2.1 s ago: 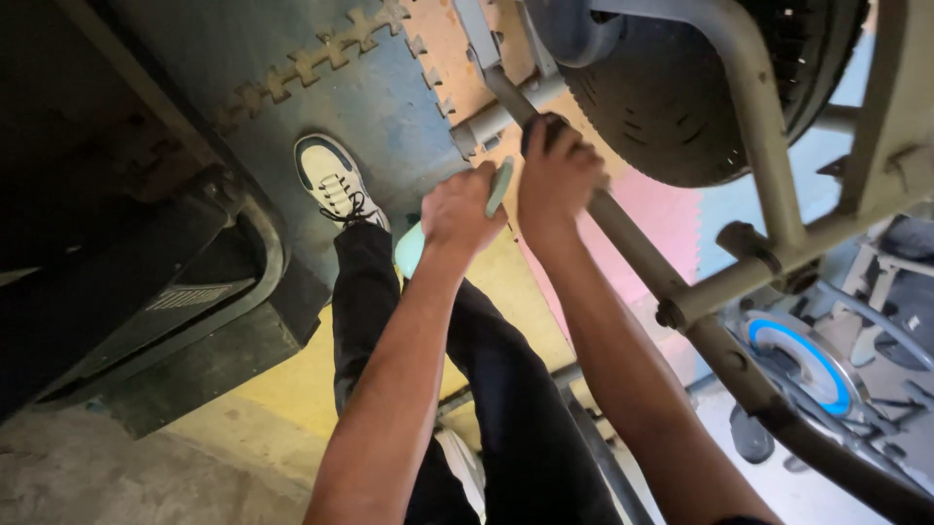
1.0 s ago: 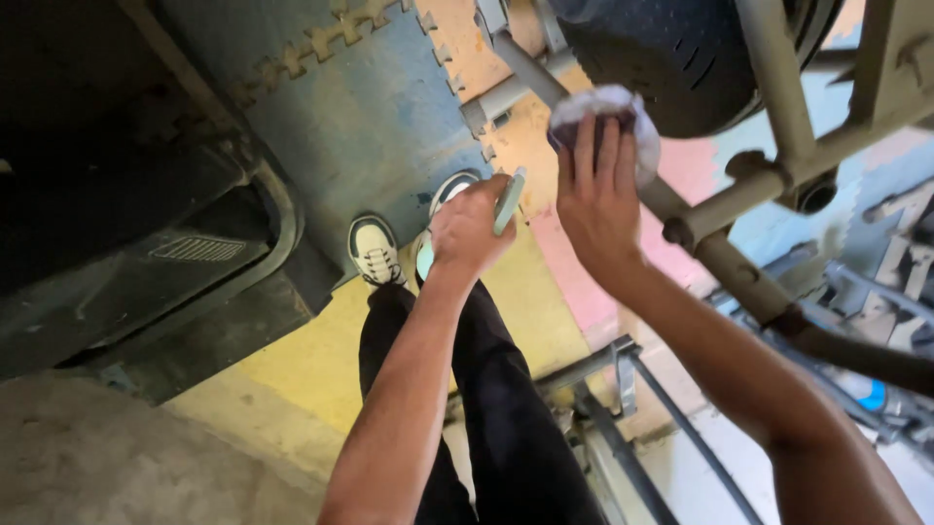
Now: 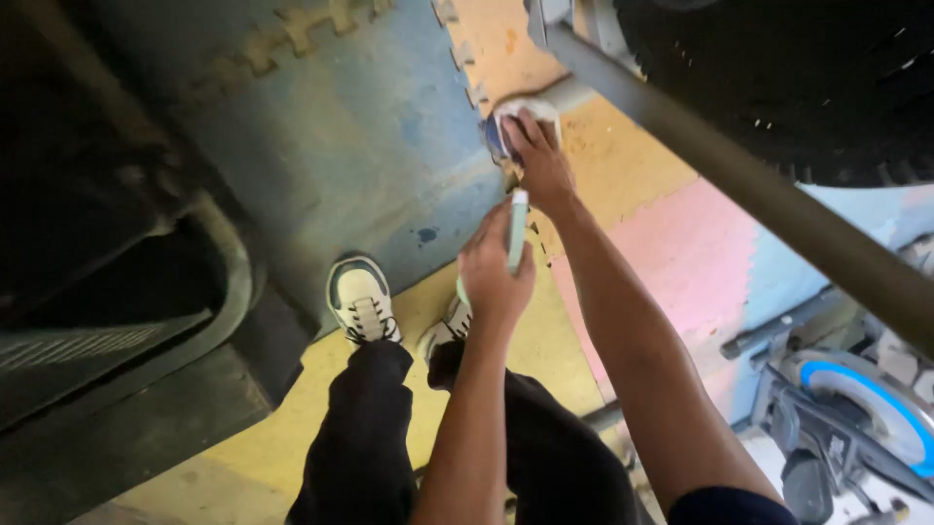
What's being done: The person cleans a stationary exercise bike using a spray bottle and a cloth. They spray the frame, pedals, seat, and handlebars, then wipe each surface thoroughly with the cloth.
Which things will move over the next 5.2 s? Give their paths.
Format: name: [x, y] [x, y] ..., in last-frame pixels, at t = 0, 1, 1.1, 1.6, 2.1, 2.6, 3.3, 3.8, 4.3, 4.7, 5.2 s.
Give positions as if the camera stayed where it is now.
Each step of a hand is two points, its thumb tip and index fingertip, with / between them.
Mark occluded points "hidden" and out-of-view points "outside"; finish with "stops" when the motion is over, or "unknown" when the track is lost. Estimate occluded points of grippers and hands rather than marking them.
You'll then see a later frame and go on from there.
mint green spray bottle: [505, 245] [516, 217] [517, 214] [513, 218] [503, 226] [532, 324] outside hidden hidden hidden hidden
white and purple cleaning cloth: [522, 125] [530, 111] [520, 120] [514, 117] [538, 99] [570, 169] [857, 390] hidden hidden hidden hidden
left hand: [524, 246]/[511, 197] [536, 214]/[523, 172] [537, 211]/[524, 169] [532, 217]/[521, 175] [517, 226]/[510, 177] [539, 319]/[547, 255] outside unknown
right hand: [522, 162]/[503, 123] [533, 140]/[531, 102] [519, 150]/[515, 113] [517, 145]/[516, 114] [532, 126]/[540, 91] [568, 207]/[567, 183] [877, 384]/[913, 356] unknown

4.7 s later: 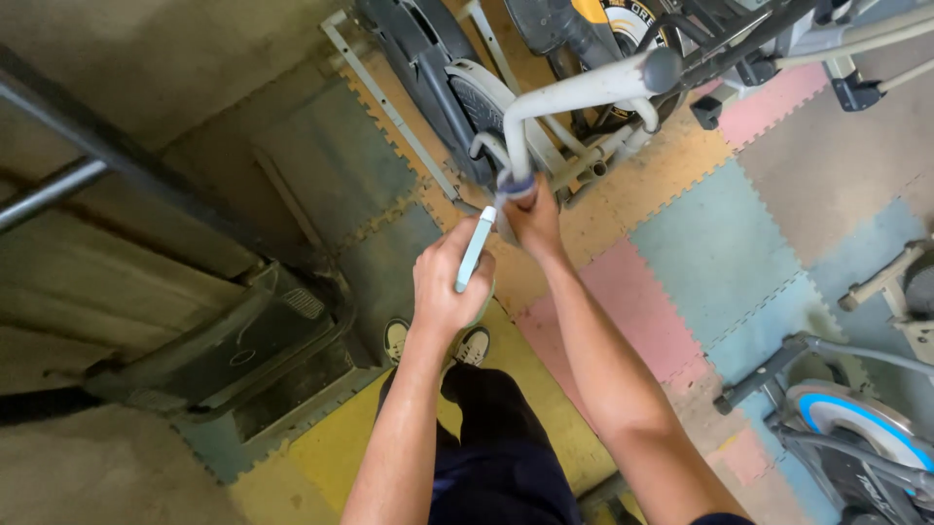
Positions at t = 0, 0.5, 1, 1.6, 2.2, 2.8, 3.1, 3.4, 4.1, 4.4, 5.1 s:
mint green spray bottle: [473, 260] [479, 273] [453, 188] [406, 149] [401, 166] [412, 136] [453, 144] [487, 147] [476, 160] [485, 153] [463, 190]
white and purple cleaning cloth: [514, 190] [508, 155] [539, 112] [522, 112] [474, 150] [559, 86] [591, 72] [554, 84] [552, 160] [541, 121] [575, 229]
left hand: [480, 258]/[489, 223] [488, 256]/[496, 220] [466, 172]/[488, 130] [426, 142]/[453, 106] [426, 158]/[455, 126] [424, 126]/[458, 88] [464, 142]/[498, 102] [494, 149]/[518, 113] [483, 158]/[511, 123] [495, 154]/[525, 115] [469, 194]/[504, 162]
right hand: [506, 202]/[514, 188] [504, 155]/[516, 135] [540, 106]/[579, 63] [517, 103]/[520, 93] [439, 158]/[446, 130] [560, 67]/[600, 55] [590, 62]/[604, 50] [534, 87]/[554, 67] [537, 168]/[555, 149] [526, 125]/[557, 96] [571, 233]/[569, 230]

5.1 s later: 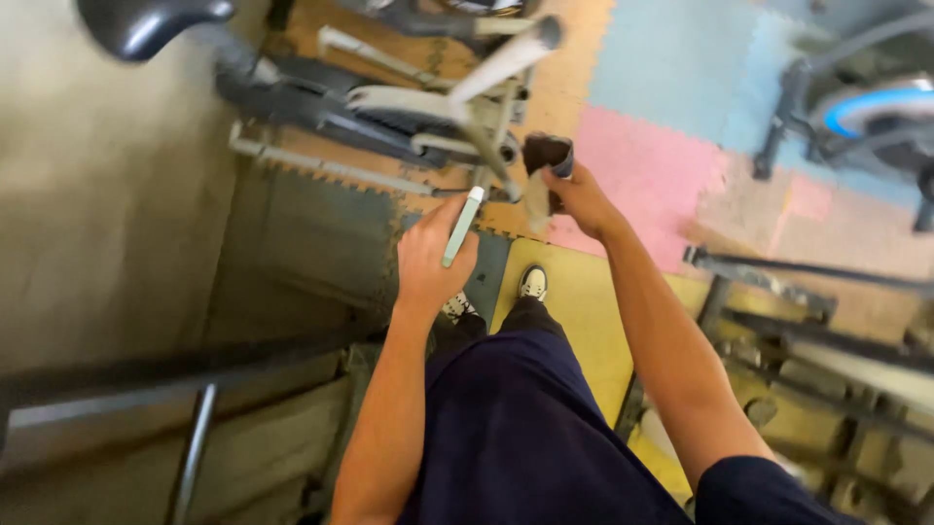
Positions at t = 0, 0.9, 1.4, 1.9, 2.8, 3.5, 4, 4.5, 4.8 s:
mint green spray bottle: [460, 235] [712, 354] [785, 441] [825, 487] outside outside outside outside outside
white and purple cleaning cloth: [546, 169] [743, 349] [821, 443] [843, 524] outside outside outside outside outside
left hand: [465, 234]/[471, 196] [752, 352]/[751, 333] [816, 436]/[826, 425] [834, 483]/[866, 487] outside outside outside outside outside
right hand: [545, 175]/[542, 172] [736, 350]/[749, 334] [814, 445]/[835, 431] outside/[860, 516] outside outside outside outside outside

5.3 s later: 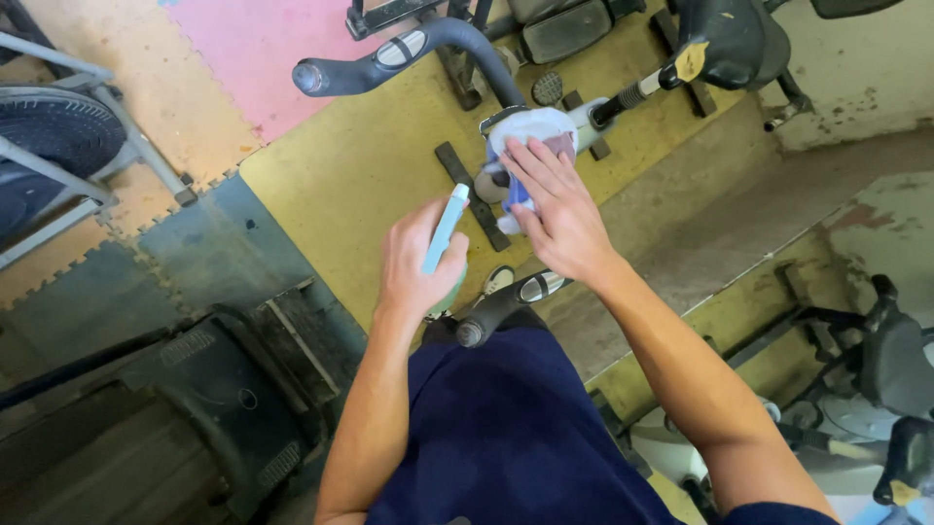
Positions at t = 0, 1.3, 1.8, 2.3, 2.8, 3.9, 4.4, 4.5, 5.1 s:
mint green spray bottle: [444, 245] [471, 243] [487, 223] [546, 201] [578, 198] [566, 234] [598, 297] [596, 316] [590, 344]
white and purple cleaning cloth: [528, 153] [553, 130] [501, 121] [566, 131] [508, 119] [548, 118] [539, 145] [556, 161] [518, 237]
left hand: [455, 235]/[462, 202] [473, 233]/[471, 202] [527, 204]/[496, 174] [546, 165]/[521, 152] [566, 171]/[531, 168] [554, 205]/[530, 196] [589, 265]/[575, 246] [591, 284]/[574, 269] [577, 323]/[563, 319]
right hand: [517, 210]/[502, 153] [562, 189]/[528, 159] [496, 136]/[484, 94] [579, 171]/[551, 144] [531, 131]/[498, 108] [546, 176]/[516, 150] [563, 201]/[533, 187] [581, 194]/[554, 181] [523, 208]/[535, 226]

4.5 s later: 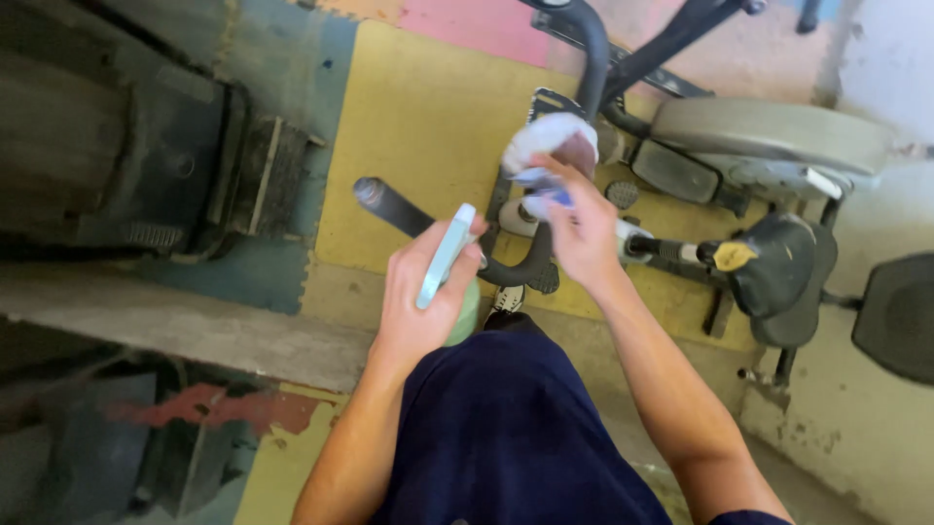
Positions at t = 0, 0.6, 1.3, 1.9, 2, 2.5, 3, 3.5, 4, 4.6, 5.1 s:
mint green spray bottle: [452, 276] [435, 320] [350, 297] [329, 274] [338, 274] [353, 280] [391, 296] [459, 296] [517, 302] [508, 293] [487, 293]
white and purple cleaning cloth: [549, 157] [474, 207] [356, 182] [459, 250] [434, 231] [444, 235] [456, 251] [519, 259] [548, 210] [552, 197] [557, 191]
left hand: [473, 244]/[474, 226] [441, 292]/[436, 282] [357, 267]/[345, 246] [341, 243]/[331, 224] [350, 245]/[344, 227] [365, 254]/[361, 237] [406, 268]/[402, 253] [475, 269]/[469, 257] [530, 276]/[523, 262] [526, 273]/[521, 257] [507, 274]/[504, 258]
right hand: [542, 203]/[534, 172] [499, 188]/[494, 215] [343, 204]/[356, 147] [450, 259]/[461, 227] [414, 241]/[431, 212] [431, 254]/[451, 230] [441, 271]/[440, 245] [519, 273]/[508, 245] [545, 257]/[527, 230] [547, 199]/[563, 173] [551, 188]/[564, 179]

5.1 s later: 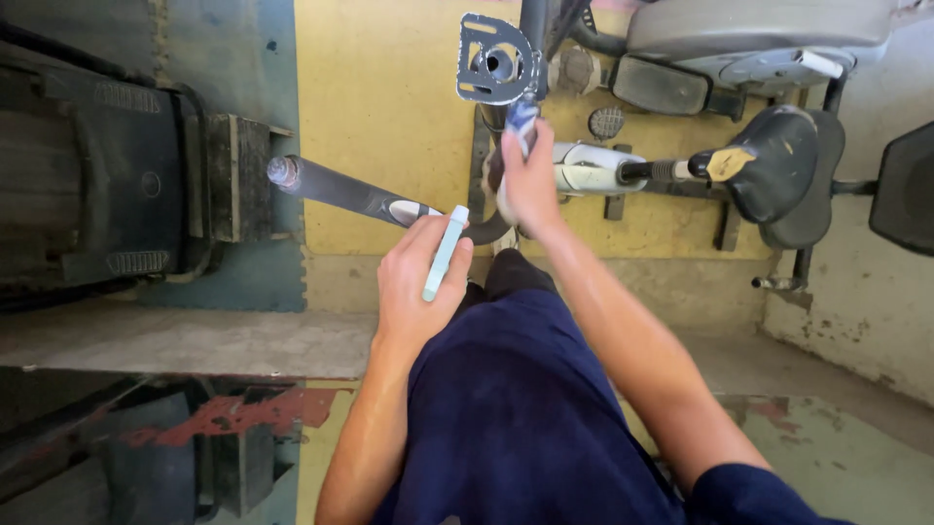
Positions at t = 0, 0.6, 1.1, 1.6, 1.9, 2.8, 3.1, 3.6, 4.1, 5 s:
mint green spray bottle: [445, 261] [454, 243] [567, 174] [599, 121] [610, 100] [574, 53] [493, 15] [384, 8] outside outside
white and purple cleaning cloth: [518, 134] [513, 153] [605, 106] [602, 62] [581, 2] outside outside outside outside outside
left hand: [463, 236]/[457, 220] [472, 218]/[468, 202] [585, 126]/[569, 129] [608, 77]/[582, 86] [612, 66]/[593, 72] [582, 6]/outside outside outside outside outside
right hand: [510, 132]/[524, 119] [516, 115]/[494, 125] [587, 91]/[588, 66] [591, 57]/[590, 49] outside outside outside outside outside outside

